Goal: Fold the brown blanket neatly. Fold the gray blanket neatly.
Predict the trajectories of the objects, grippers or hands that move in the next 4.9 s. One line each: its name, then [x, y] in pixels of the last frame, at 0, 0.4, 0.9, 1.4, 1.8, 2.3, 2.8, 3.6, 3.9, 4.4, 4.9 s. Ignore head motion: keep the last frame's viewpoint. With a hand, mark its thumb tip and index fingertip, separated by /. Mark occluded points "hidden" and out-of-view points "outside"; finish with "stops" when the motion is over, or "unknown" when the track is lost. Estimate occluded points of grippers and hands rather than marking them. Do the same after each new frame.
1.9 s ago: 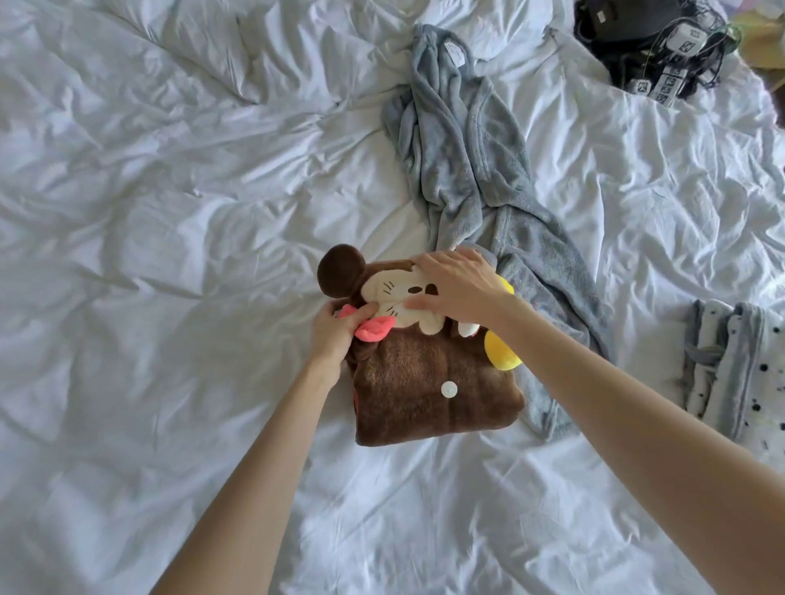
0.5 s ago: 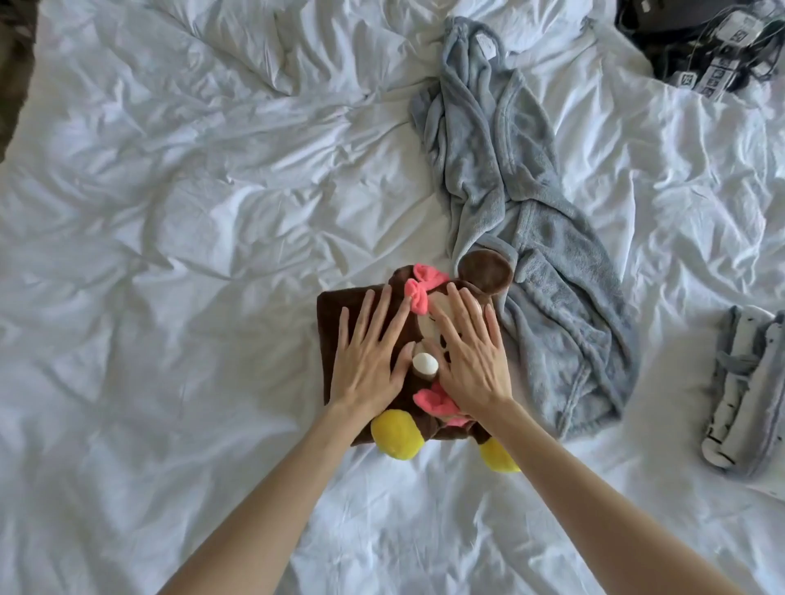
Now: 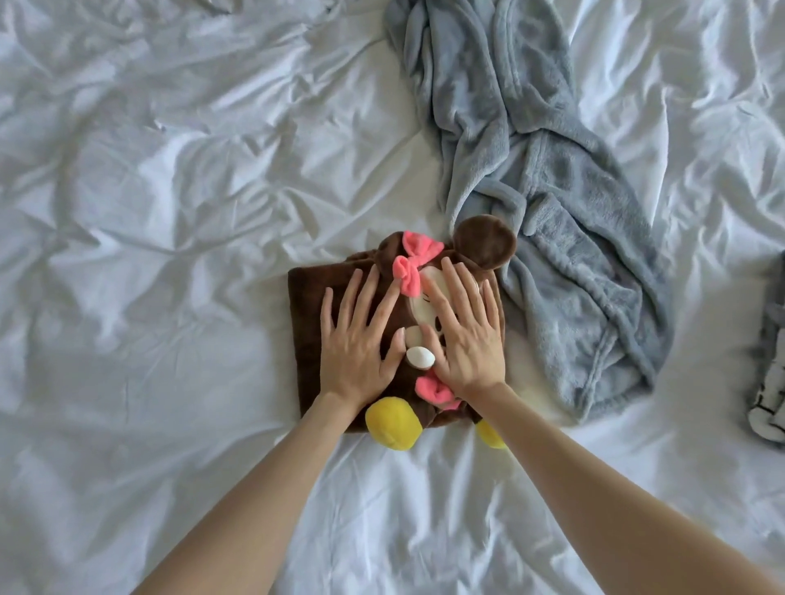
brown Minnie Mouse blanket: [399, 343] [402, 345] [403, 341] [706, 320] outside outside outside stops
gray fleece blanket: [540, 190] [540, 190] [540, 190] [540, 190] [540, 190] [540, 190] [540, 190] [561, 191] [623, 170] outside hidden
left hand: [402, 327]/[392, 281] [340, 313]/[310, 268] [322, 323]/[315, 323] outside/[676, 280] outside outside outside [598, 402]/[582, 388] [684, 359]/[651, 356] unknown
right hand: [425, 320]/[431, 275] [465, 304]/[508, 274] [486, 315]/[483, 328] outside outside outside outside [695, 386]/[698, 393] outside unknown

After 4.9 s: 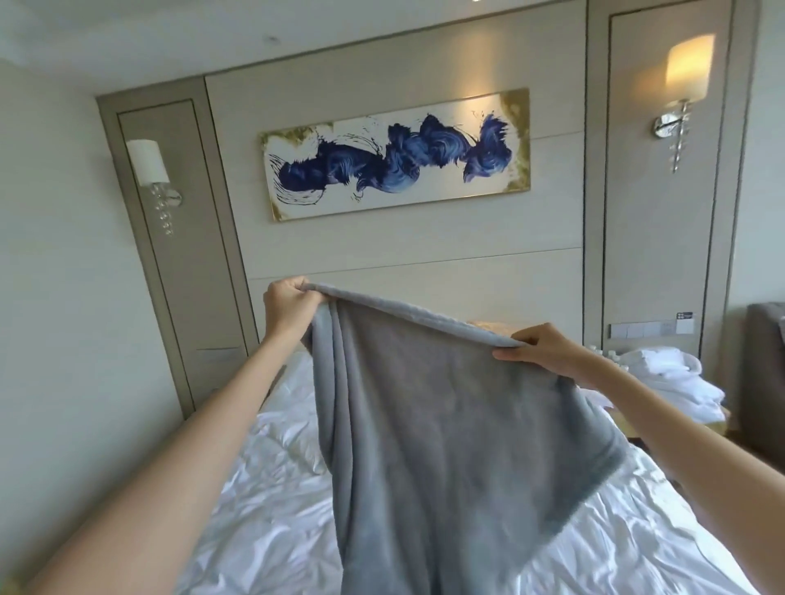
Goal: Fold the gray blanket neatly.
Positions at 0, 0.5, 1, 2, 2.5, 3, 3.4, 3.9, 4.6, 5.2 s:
gray fleece blanket: [448, 442] [437, 463] [460, 502] [446, 543] [411, 511] [435, 536] [483, 523] [451, 546] [471, 519] [449, 539]
left hand: [322, 297]/[314, 307] [393, 323]/[395, 327] [414, 370]/[420, 373] [417, 381]/[412, 393] [349, 339]/[342, 354] [402, 368]/[405, 380] [413, 362]/[405, 367] [389, 392]/[385, 378] [386, 363]/[376, 385] [427, 390]/[436, 406]
right hand: [493, 356]/[521, 368] [483, 331]/[480, 337] [455, 404]/[474, 398] [421, 405]/[432, 406] [447, 493]/[478, 492] [443, 401]/[443, 402] [455, 421]/[455, 421] [490, 428]/[485, 425] [492, 459]/[516, 458] [460, 415]/[458, 412]

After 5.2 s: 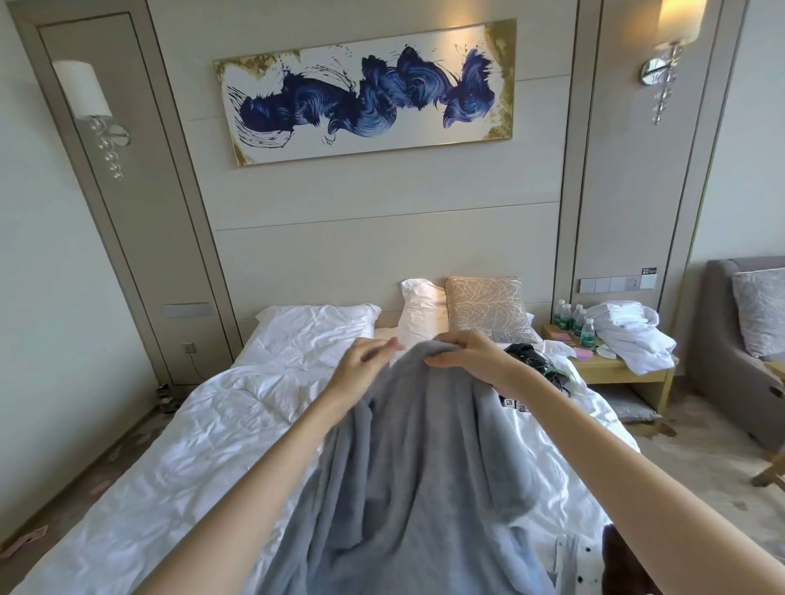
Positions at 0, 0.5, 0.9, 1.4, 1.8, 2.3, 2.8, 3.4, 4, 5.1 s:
gray fleece blanket: [417, 478] [435, 460] [408, 445] [433, 465] [438, 452] [457, 451] [420, 429] [386, 447] [396, 472] [448, 486]
left hand: [395, 339]/[404, 354] [388, 337]/[388, 358] [355, 316]/[356, 333] [377, 335]/[378, 335] [412, 306]/[407, 303] [434, 308]/[423, 299] [351, 271]/[344, 262] [285, 304]/[294, 284] [260, 365]/[273, 352] [430, 358]/[422, 353]
right hand: [429, 363]/[426, 360] [438, 376]/[459, 385] [465, 353]/[463, 351] [462, 323]/[438, 305] [438, 318]/[444, 322] [432, 299]/[447, 315] [470, 428]/[476, 422] [519, 435]/[524, 421] [520, 394]/[535, 404] [461, 358]/[438, 352]

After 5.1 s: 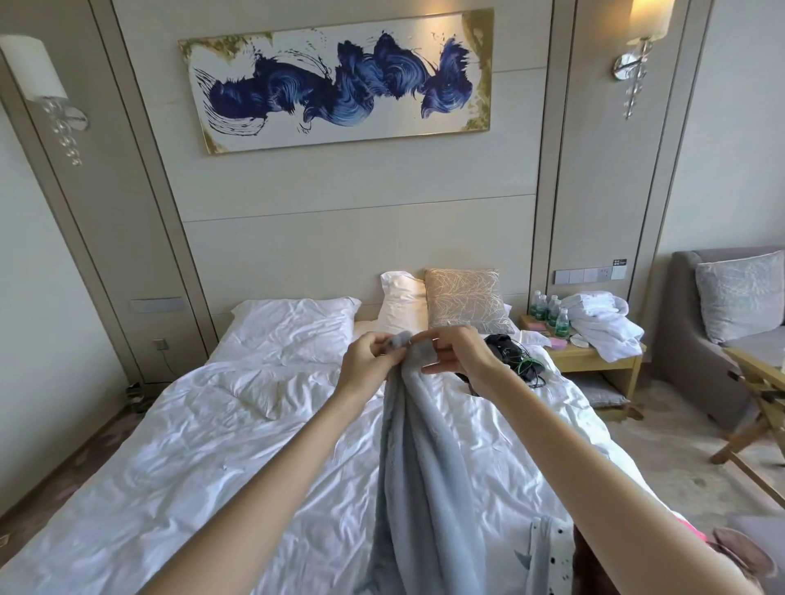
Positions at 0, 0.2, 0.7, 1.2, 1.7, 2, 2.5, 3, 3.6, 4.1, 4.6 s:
gray fleece blanket: [423, 478] [422, 472] [400, 452] [395, 418] [421, 438] [411, 451] [403, 291] [422, 468] outside outside outside
left hand: [405, 351]/[397, 346] [414, 342]/[407, 337] [367, 323]/[365, 312] [307, 290]/[309, 282] [326, 305]/[336, 299] [344, 324]/[346, 324] [336, 219]/[336, 219] [363, 503]/[375, 492] outside outside [398, 549]/[397, 545]
right hand: [436, 350]/[413, 345] [419, 347]/[414, 343] [436, 377]/[460, 368] [451, 293]/[441, 294] [462, 288]/[450, 309] [445, 317]/[447, 323] [437, 219]/[457, 218] [476, 501]/[481, 487] outside outside [447, 546]/[436, 538]

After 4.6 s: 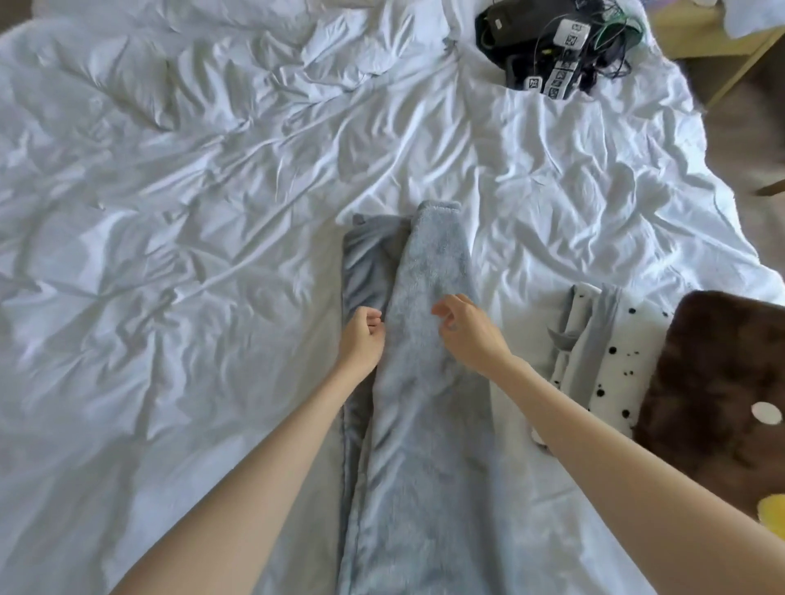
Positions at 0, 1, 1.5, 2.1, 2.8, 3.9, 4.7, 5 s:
gray fleece blanket: [417, 411] [416, 362] [419, 345] [416, 345] [415, 336] [420, 332] [414, 382] [413, 417]
left hand: [378, 323]/[377, 316] [433, 266]/[434, 279] [390, 224]/[389, 235] [361, 242]/[350, 243] [357, 233]/[354, 224] [371, 229]/[363, 224] [350, 295]/[356, 280] [335, 349]/[344, 332]
right hand: [451, 324]/[435, 312] [475, 249]/[459, 237] [416, 219]/[419, 206] [428, 225]/[428, 218] [427, 227]/[440, 220] [447, 210]/[468, 211] [483, 298]/[472, 285] [478, 354]/[466, 346]

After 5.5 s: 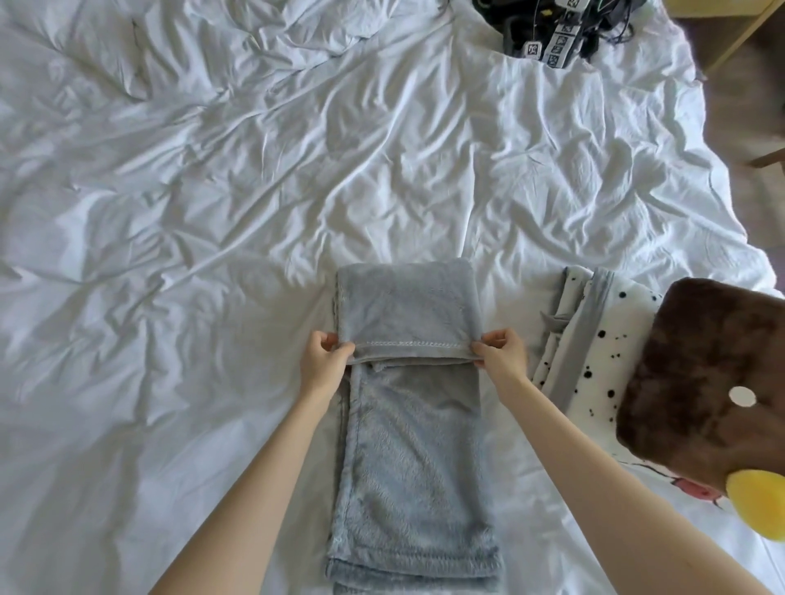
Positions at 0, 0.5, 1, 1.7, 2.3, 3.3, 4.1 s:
gray fleece blanket: [411, 417] [413, 416] [413, 421] [413, 362] [413, 359] [416, 325] [454, 215]
left hand: [354, 342]/[338, 343] [373, 461]/[345, 451] [360, 511]/[359, 513] [357, 399]/[352, 393] [367, 391]/[357, 373] [368, 278]/[358, 269] [377, 187]/[381, 190]
right hand: [472, 345]/[483, 341] [462, 493]/[480, 482] [484, 530]/[502, 512] [470, 389]/[481, 385] [466, 380]/[457, 367] [474, 279]/[476, 278] [516, 221]/[528, 202]

